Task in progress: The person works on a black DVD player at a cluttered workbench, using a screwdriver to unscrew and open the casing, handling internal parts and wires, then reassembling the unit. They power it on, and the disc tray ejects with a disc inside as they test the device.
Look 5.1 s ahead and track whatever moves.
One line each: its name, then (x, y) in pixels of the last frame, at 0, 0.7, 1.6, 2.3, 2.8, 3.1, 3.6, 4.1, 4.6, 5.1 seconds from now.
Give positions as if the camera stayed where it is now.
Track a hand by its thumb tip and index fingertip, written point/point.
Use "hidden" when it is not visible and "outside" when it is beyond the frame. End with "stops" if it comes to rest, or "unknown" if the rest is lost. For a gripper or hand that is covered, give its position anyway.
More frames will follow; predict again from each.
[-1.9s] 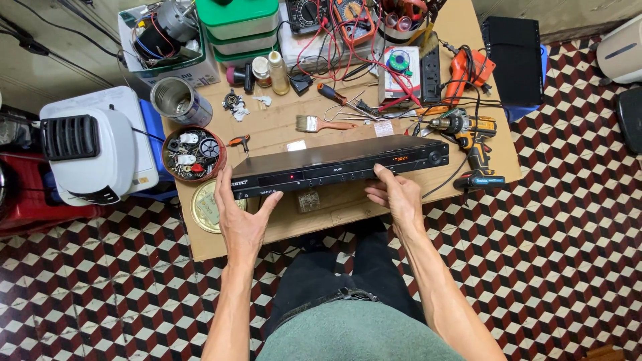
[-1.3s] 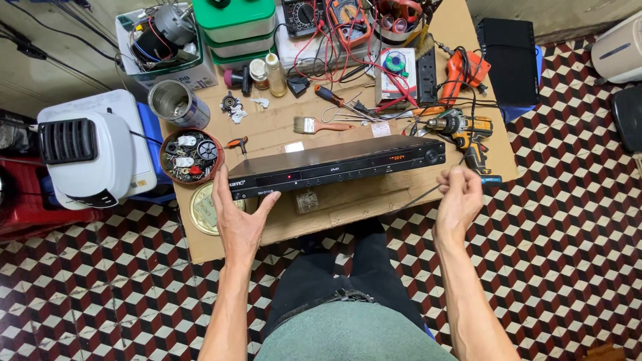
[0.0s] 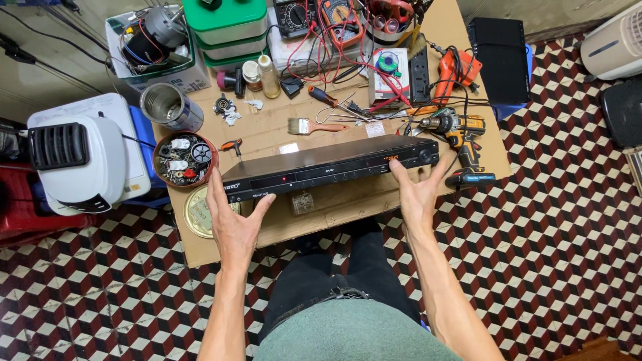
black DVD player: (329, 168) (330, 168) (331, 169) (331, 168) (332, 169) (332, 172) (330, 171) (331, 175) (332, 190) (326, 153)
left hand: (273, 198)/(212, 166) (274, 198)/(214, 168) (275, 200)/(215, 169) (275, 199)/(215, 169) (275, 199)/(216, 169) (276, 201)/(217, 171) (274, 202)/(213, 171) (274, 208)/(214, 178) (250, 232)/(256, 229) (252, 188)/(249, 183)
right hand: (391, 164)/(437, 149) (373, 168)/(375, 180) (373, 168)/(372, 182) (373, 167)/(371, 181) (376, 169)/(375, 184) (375, 172)/(374, 186) (372, 171)/(370, 187) (403, 183)/(396, 188) (436, 198)/(420, 200) (411, 168)/(400, 178)

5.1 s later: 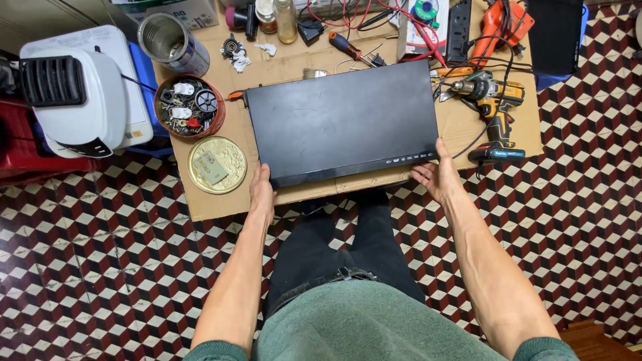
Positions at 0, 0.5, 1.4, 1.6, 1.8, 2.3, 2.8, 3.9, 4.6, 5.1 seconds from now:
black DVD player: (343, 124) (345, 111) (347, 110) (346, 110) (346, 110) (349, 108) (356, 109) (351, 105) (360, 119) (362, 119)
left hand: (264, 166)/(260, 160) (269, 163)/(265, 159) (272, 159)/(267, 153) (271, 160)/(267, 153) (271, 159)/(267, 152) (272, 156)/(267, 151) (276, 154)/(272, 149) (275, 158)/(268, 152) (274, 154)/(272, 154) (274, 153)/(277, 159)
right hand: (441, 139)/(427, 150) (426, 152)/(447, 135) (417, 165)/(429, 136) (417, 165)/(428, 136) (417, 166)/(429, 137) (420, 168)/(432, 136) (423, 170)/(436, 140) (432, 154)/(449, 132) (420, 164)/(440, 129) (413, 163)/(434, 129)

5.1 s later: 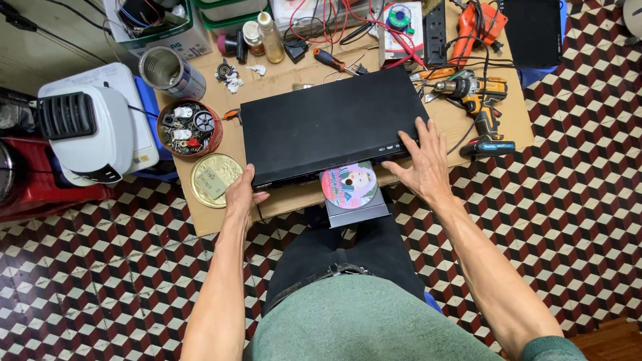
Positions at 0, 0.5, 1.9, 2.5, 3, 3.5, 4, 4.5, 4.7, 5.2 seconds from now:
black DVD player: (333, 127) (338, 127) (336, 125) (327, 126) (327, 126) (329, 126) (331, 142) (347, 127) (347, 124) (351, 120)
left hand: (249, 166)/(254, 172) (252, 165)/(258, 172) (250, 164)/(253, 173) (245, 169)/(250, 177) (244, 169)/(247, 177) (245, 171)/(248, 177) (215, 171)/(238, 194) (286, 181)/(237, 168) (333, 164)/(280, 139) (451, 152)/(456, 101)
right hand: (386, 167)/(403, 132) (383, 162)/(403, 128) (382, 159)/(403, 127) (397, 151)/(403, 125) (404, 148)/(404, 124) (419, 123)/(425, 110) (440, 97)/(444, 94) (455, 80)/(449, 84) (468, 78)/(450, 90) (493, 80)/(466, 83)

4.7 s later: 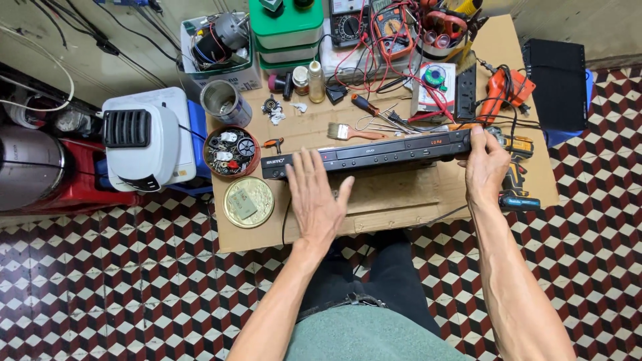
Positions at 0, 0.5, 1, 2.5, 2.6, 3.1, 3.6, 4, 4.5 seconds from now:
black DVD player: (369, 153) (375, 153) (366, 155) (332, 154) (331, 154) (331, 158) (331, 162) stops
left hand: (350, 180)/(310, 151) (458, 188)/(464, 143) (268, 181)/(250, 164) (247, 185)/(237, 173) (246, 186)/(236, 175) (247, 189)/(236, 177) (247, 192)/(237, 181) stops
right hand: (479, 127)/(464, 138) (504, 134)/(481, 136) (476, 140)/(455, 144) (436, 142)/(429, 130) (432, 141)/(427, 129) (430, 141)/(426, 132) (432, 146)/(427, 137) (443, 144)/(432, 140) (440, 141)/(432, 139)

